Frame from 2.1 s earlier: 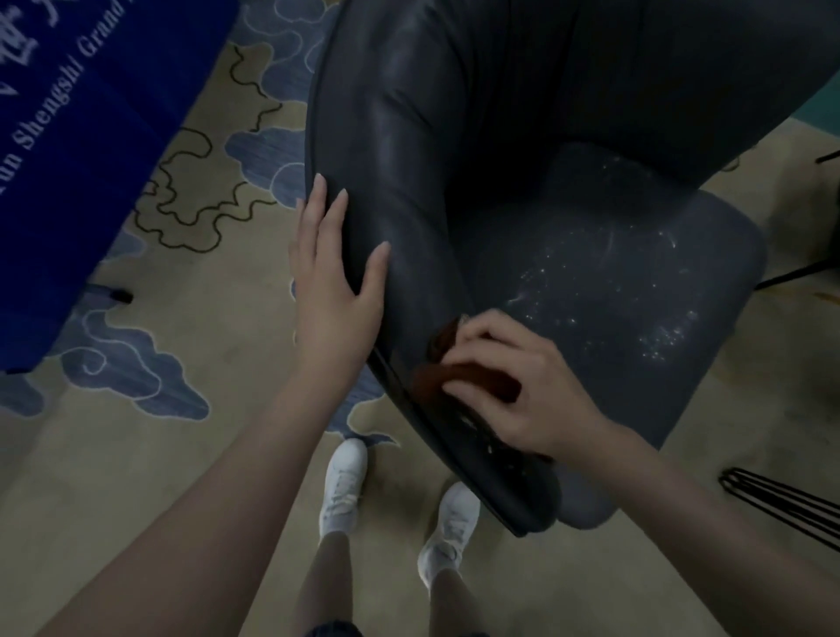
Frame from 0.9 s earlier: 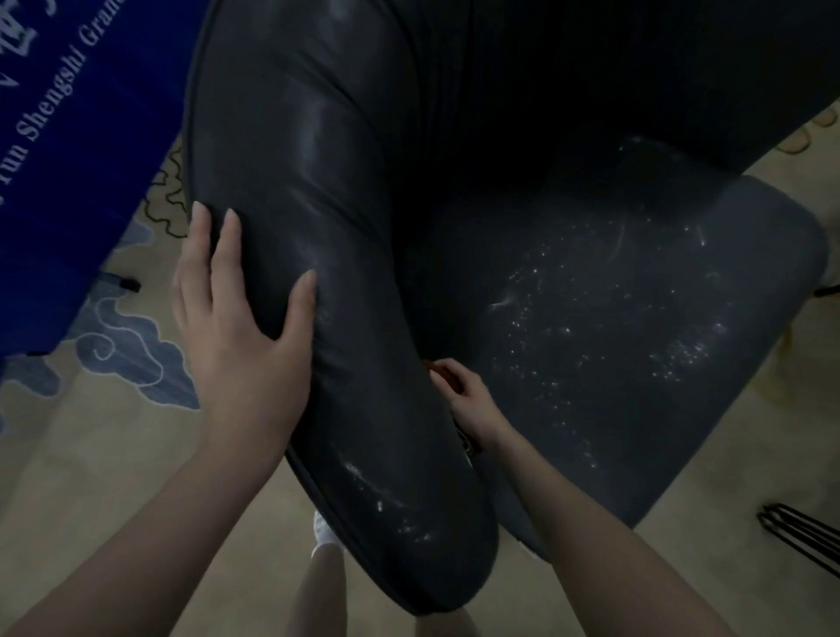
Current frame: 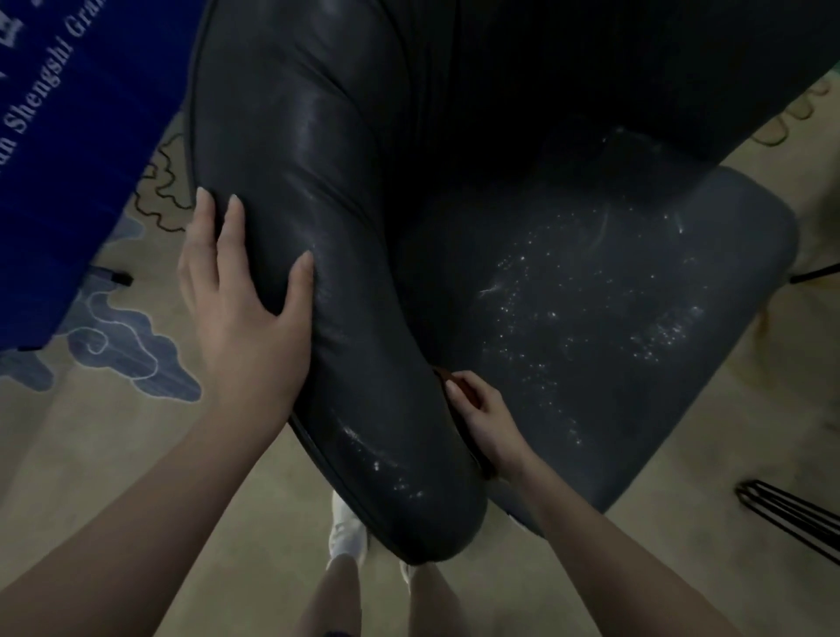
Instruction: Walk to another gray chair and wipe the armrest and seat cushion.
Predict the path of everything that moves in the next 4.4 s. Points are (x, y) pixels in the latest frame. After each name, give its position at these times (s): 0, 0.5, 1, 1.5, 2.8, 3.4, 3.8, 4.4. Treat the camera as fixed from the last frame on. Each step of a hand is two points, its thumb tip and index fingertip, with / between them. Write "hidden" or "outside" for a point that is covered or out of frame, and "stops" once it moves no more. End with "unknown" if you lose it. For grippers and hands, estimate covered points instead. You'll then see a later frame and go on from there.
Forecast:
brown cleaning cloth: (459, 401) (468, 427) (423, 465) (395, 482) (488, 484) (481, 432) (478, 431) (486, 474)
left hand: (299, 254)/(223, 197) (298, 255)/(222, 199) (296, 257)/(226, 200) (296, 254)/(229, 200) (381, 402)/(258, 381) (382, 401)/(258, 380) (382, 403)/(259, 380) (379, 407)/(260, 384)
right hand: (445, 380)/(435, 384) (456, 388)/(440, 390) (406, 427)/(409, 413) (373, 470)/(379, 444) (472, 451)/(463, 442) (463, 415)/(454, 416) (455, 418)/(450, 421) (483, 432)/(471, 438)

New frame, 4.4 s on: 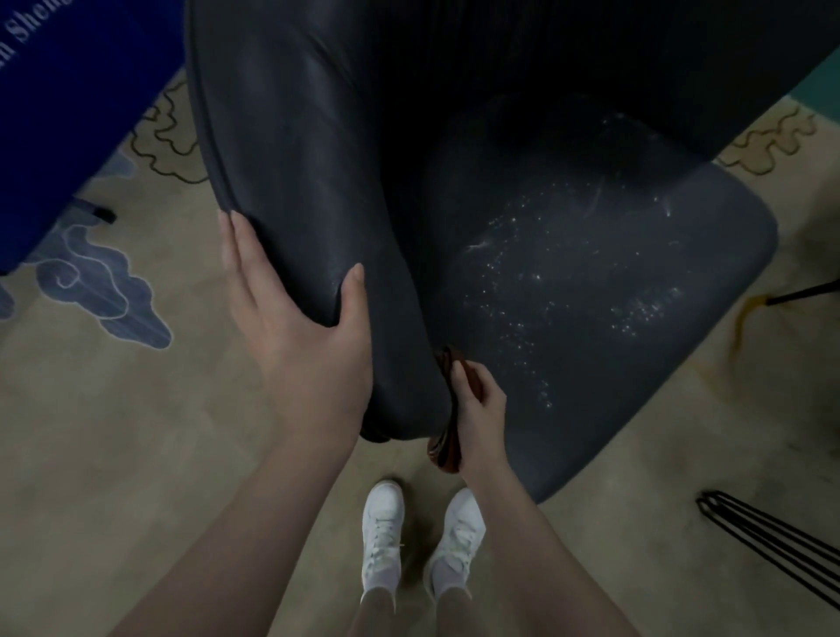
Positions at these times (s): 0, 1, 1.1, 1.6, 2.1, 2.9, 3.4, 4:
brown cleaning cloth: (451, 405) (478, 498) (525, 488) (732, 508) outside (707, 312) (675, 280) (590, 352)
left hand: (350, 268)/(229, 219) (349, 300)/(236, 243) (350, 331)/(249, 279) (507, 491)/(445, 454) (617, 497)/(564, 457) (560, 412)/(510, 405) (598, 426)/(542, 445) (586, 452)/(541, 494)
right hand: (454, 362)/(441, 368) (463, 453)/(457, 432) (505, 440)/(504, 430) (720, 457)/(693, 442) outside/(834, 435) (684, 298)/(673, 281) (656, 285)/(630, 272) (586, 358)/(559, 355)

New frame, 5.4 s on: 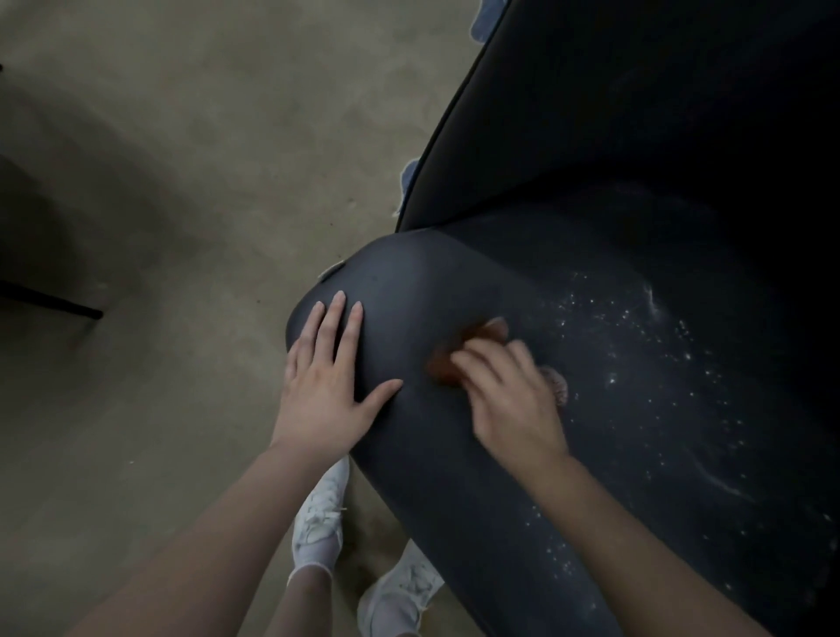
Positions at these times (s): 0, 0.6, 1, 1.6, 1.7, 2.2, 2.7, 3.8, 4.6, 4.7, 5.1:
brown cleaning cloth: (472, 359) (504, 294) (518, 249) (530, 240) (505, 247) (496, 248) (562, 281) (601, 317) (608, 336) (618, 358) (659, 299)
left hand: (398, 375)/(353, 301) (450, 322)/(413, 260) (449, 320)/(413, 263) (448, 322)/(412, 265) (448, 322)/(412, 265) (446, 320)/(410, 266) (451, 322)/(415, 261) (521, 338)/(505, 279) (553, 312)/(549, 247) stops
right hand: (477, 375)/(464, 353) (495, 302)/(490, 284) (510, 202)/(519, 188) (522, 225)/(530, 212) (490, 230)/(500, 215) (497, 227)/(511, 217) (565, 263)/(571, 245) (606, 317)/(617, 295) (604, 339)/(610, 316) (613, 375)/(625, 350) (669, 295)/(684, 276)

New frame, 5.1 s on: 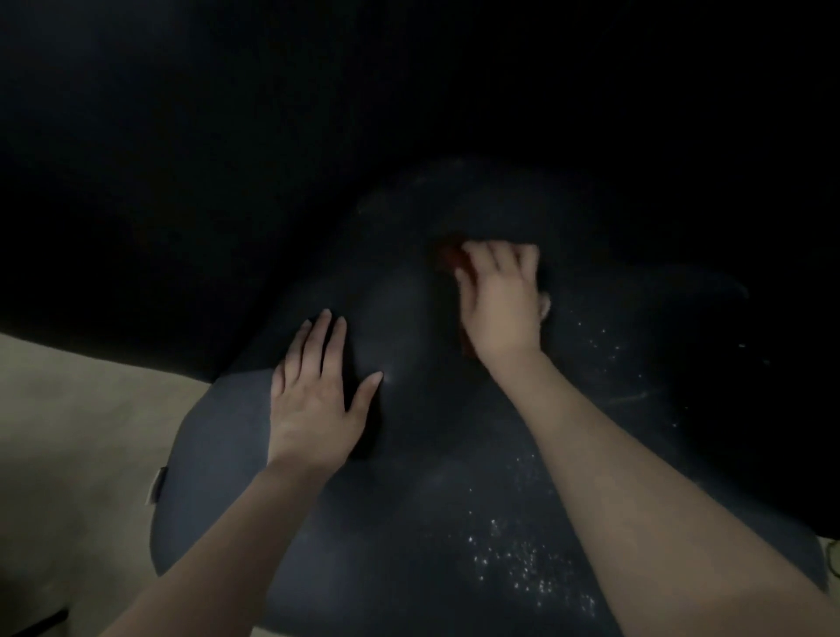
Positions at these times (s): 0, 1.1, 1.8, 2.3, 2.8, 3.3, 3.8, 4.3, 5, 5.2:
brown cleaning cloth: (463, 278) (451, 181) (455, 210) (481, 268) (484, 343) (448, 414) (415, 424) (428, 428) (424, 486) (475, 585)
left hand: (375, 371)/(337, 316) (382, 321)/(345, 283) (383, 321)/(345, 283) (382, 321)/(341, 283) (393, 397)/(356, 349) (369, 441)/(338, 394) (341, 554)/(305, 500) (348, 565)/(307, 514) (408, 627)/(358, 580) (414, 629)/(362, 584)
right hand: (465, 272)/(468, 243) (453, 167)/(465, 146) (456, 189)/(456, 162) (478, 258)/(472, 236) (491, 350)/(480, 323) (461, 429)/(443, 401) (420, 435)/(408, 407) (426, 432)/(415, 402) (427, 489)/(404, 468) (495, 587)/(459, 581)

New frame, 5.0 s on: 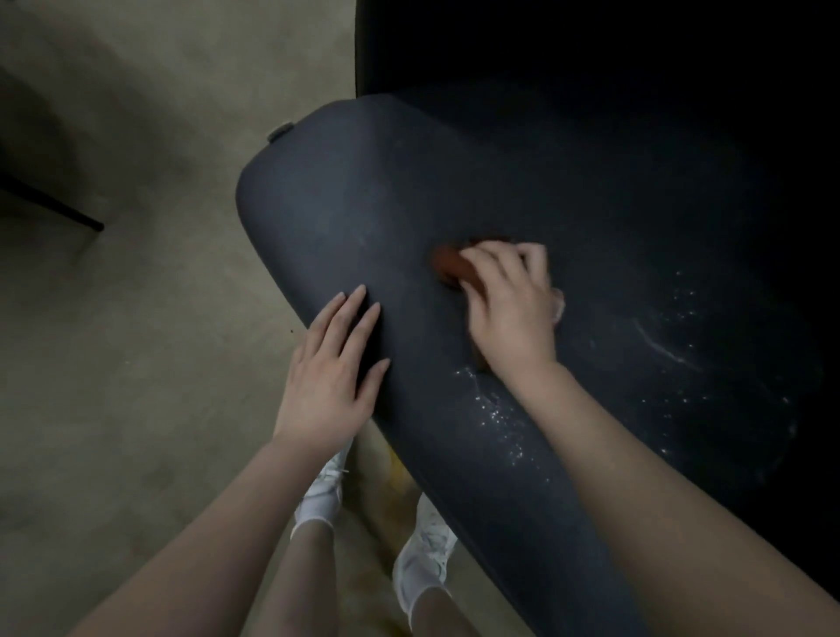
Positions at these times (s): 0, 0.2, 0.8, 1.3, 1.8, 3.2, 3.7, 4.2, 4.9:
brown cleaning cloth: (469, 278) (446, 375) (517, 406) (565, 387) (585, 336) (683, 309) (703, 333) (676, 334) (762, 329)
left hand: (383, 356)/(368, 304) (385, 362)/(368, 310) (443, 366)/(433, 313) (481, 343)/(472, 292) (517, 314)/(514, 263) (565, 282)/(572, 241) (580, 266)/(581, 225) (593, 259)/(594, 218) (610, 232)/(613, 195)
right hand: (469, 282)/(465, 254) (460, 387)/(436, 365) (533, 419)/(514, 392) (570, 406)/(568, 376) (585, 352)/(590, 322) (688, 307)/(705, 296) (713, 334)/(723, 319) (682, 345)/(685, 321) (786, 321)/(787, 320)

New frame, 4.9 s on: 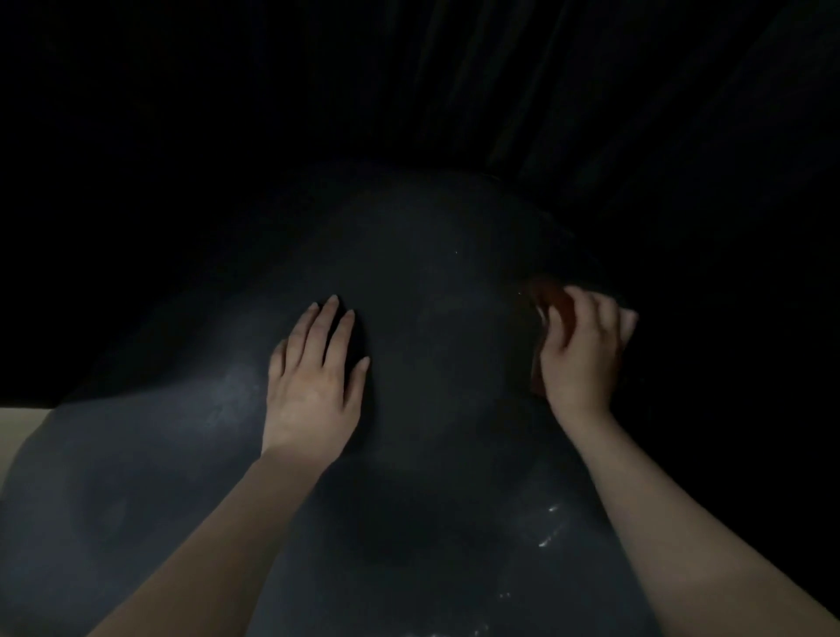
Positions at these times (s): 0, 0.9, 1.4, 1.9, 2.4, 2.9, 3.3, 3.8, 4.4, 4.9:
brown cleaning cloth: (551, 322) (415, 261) (509, 208) (399, 232) (512, 231) (374, 218) (499, 251) (579, 306) (549, 231) (590, 308)
left hand: (358, 359)/(341, 316) (349, 334)/(330, 294) (350, 334)/(334, 293) (352, 333)/(335, 294) (351, 333)/(334, 295) (350, 335)/(334, 292) (350, 334)/(331, 293) (380, 332)/(360, 288) (421, 319)/(411, 274) (421, 320)/(411, 274)
right hand: (558, 309)/(564, 296) (418, 265)/(415, 241) (516, 199)/(534, 192) (395, 231)/(392, 210) (510, 231)/(535, 196) (377, 218)/(374, 187) (504, 250)/(511, 220) (586, 306)/(603, 282) (561, 223)/(585, 213) (606, 296)/(619, 282)

